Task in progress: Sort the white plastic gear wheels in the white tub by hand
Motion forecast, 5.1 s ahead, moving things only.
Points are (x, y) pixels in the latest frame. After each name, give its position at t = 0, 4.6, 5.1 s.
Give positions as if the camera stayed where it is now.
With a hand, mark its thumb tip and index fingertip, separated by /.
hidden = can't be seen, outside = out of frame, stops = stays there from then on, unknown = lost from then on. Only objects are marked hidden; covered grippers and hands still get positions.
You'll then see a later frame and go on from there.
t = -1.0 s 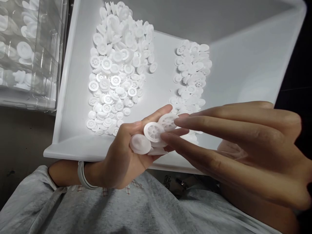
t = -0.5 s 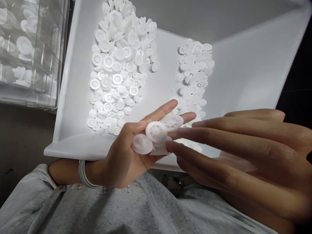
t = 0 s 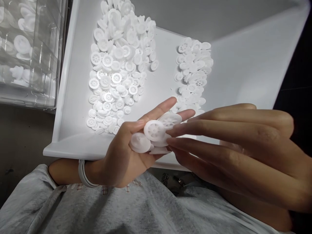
left hand: (149, 114)/(177, 94) (142, 115)/(153, 93) (142, 116)/(149, 95)

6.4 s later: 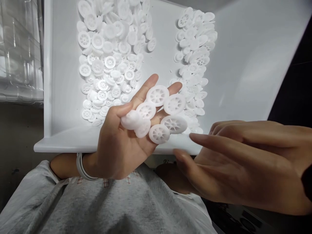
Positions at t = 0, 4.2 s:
white plastic gear wheel: (142, 128) (137, 145)
left hand: (137, 101)/(156, 73) (143, 109)/(162, 69)
right hand: (172, 139)/(180, 132) (134, 161)/(132, 149)

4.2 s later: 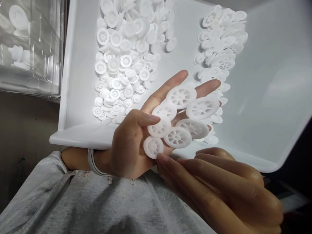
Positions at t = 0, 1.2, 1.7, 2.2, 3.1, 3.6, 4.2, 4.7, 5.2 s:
handful of white plastic gear wheels: (179, 118) (169, 115) (171, 116) hidden hidden hidden hidden hidden hidden
left hand: (164, 111)/(189, 70) (156, 100)/(167, 73) (148, 93)/(172, 72) (159, 108)/(236, 125) (199, 114)/(272, 108) (206, 118)/(237, 92) (204, 132)/(219, 104) (207, 132)/(217, 118) (199, 127)/(205, 119)

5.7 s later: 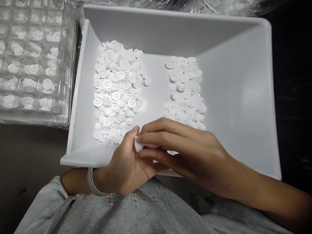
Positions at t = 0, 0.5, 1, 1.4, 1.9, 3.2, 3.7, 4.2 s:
handful of white plastic gear wheels: (141, 144) (156, 139) (153, 138) (151, 141) (151, 140) (153, 140) (156, 143) (155, 142)
left hand: (140, 127)/(172, 134) (146, 122)/(166, 114) (147, 125)/(166, 113) (148, 129)/(167, 116) (145, 130)/(160, 120) (150, 144)/(167, 120) (149, 144)/(170, 119) (146, 132)/(166, 121)
right hand: (144, 151)/(135, 148) (165, 138)/(148, 134) (161, 137)/(142, 129) (162, 139)/(139, 130) (164, 143)/(145, 141) (167, 149)/(141, 138) unknown

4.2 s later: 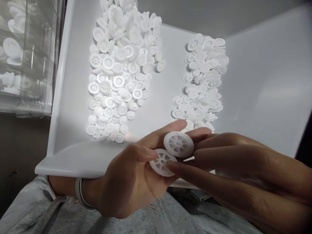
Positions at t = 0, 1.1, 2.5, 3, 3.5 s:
handful of white plastic gear wheels: (172, 153) (167, 151) (165, 147) (165, 149) (171, 146)
left hand: (166, 144)/(187, 122) (161, 154)/(182, 120) (172, 159)/(176, 115) (172, 162)/(178, 110) (171, 149)/(172, 109)

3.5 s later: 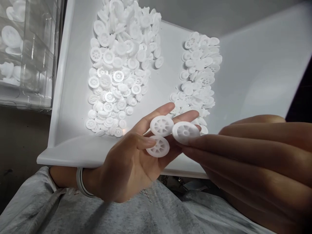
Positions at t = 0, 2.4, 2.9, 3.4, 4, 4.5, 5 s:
handful of white plastic gear wheels: (169, 135) (164, 137) (165, 137) (166, 137) (169, 144) hidden hidden
left hand: (170, 134)/(170, 102) (149, 118)/(170, 101) (151, 120)/(172, 103) (152, 119)/(175, 102) (151, 126)/(217, 145) (189, 154)/(231, 157) unknown

